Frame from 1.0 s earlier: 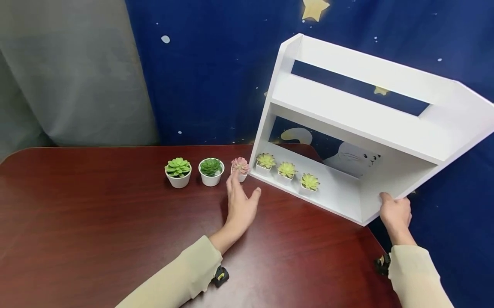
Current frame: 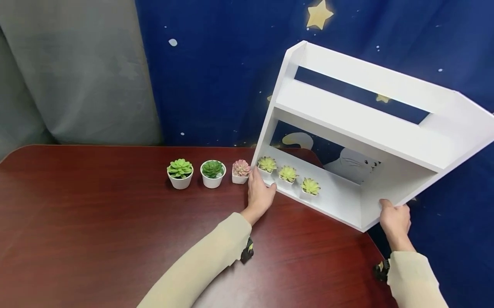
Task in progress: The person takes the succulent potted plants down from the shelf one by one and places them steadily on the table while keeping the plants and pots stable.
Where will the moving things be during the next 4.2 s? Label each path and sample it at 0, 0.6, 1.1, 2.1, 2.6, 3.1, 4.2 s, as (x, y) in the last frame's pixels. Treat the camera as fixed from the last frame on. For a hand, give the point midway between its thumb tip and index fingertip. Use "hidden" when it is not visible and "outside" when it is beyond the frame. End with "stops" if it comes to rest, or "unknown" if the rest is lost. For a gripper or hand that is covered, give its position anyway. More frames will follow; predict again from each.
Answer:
yellow-green succulent in square white pot: (267, 167) (268, 167) (269, 167) (268, 167) (275, 166) (265, 169) (199, 180)
left hand: (260, 174) (262, 171) (263, 169) (262, 169) (269, 167) (260, 170) (193, 181)

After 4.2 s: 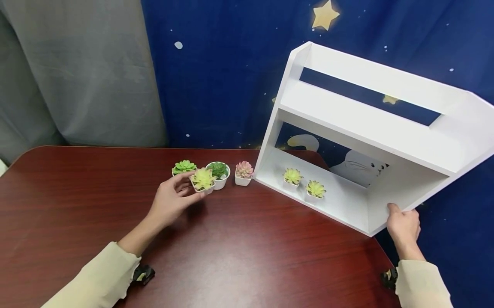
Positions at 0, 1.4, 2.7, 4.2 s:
yellow-green succulent in square white pot: (203, 181) (185, 196) stops
left hand: (196, 182) (177, 196) (195, 178) (279, 176)

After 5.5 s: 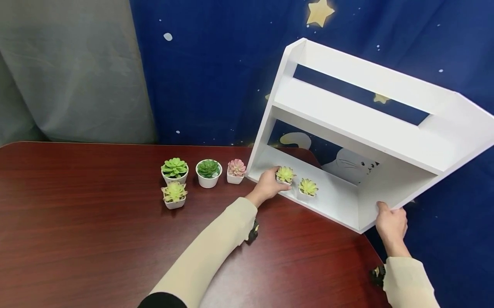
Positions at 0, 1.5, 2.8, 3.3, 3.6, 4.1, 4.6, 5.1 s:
yellow-green succulent in square white pot: (285, 176) (256, 185) (218, 195) stops
left hand: (281, 177) (257, 188) (216, 197) (217, 192) (218, 190) (243, 192) (278, 198) (292, 188)

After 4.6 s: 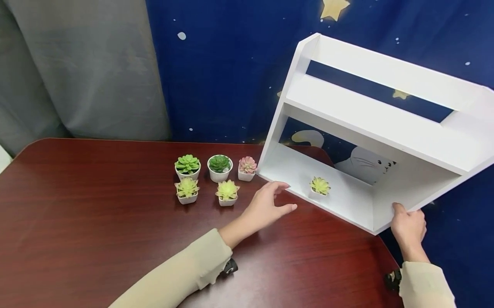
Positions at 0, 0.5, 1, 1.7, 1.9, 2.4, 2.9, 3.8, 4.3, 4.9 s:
yellow-green succulent in square white pot: (319, 188) (319, 188) (319, 188) (318, 187) (319, 187) (316, 188) (303, 176) (276, 173) (273, 188) (267, 191)
left hand: (288, 196) (303, 186) (310, 189) (314, 187) (313, 188) (310, 188) (298, 177) (271, 174) (268, 190) (261, 193)

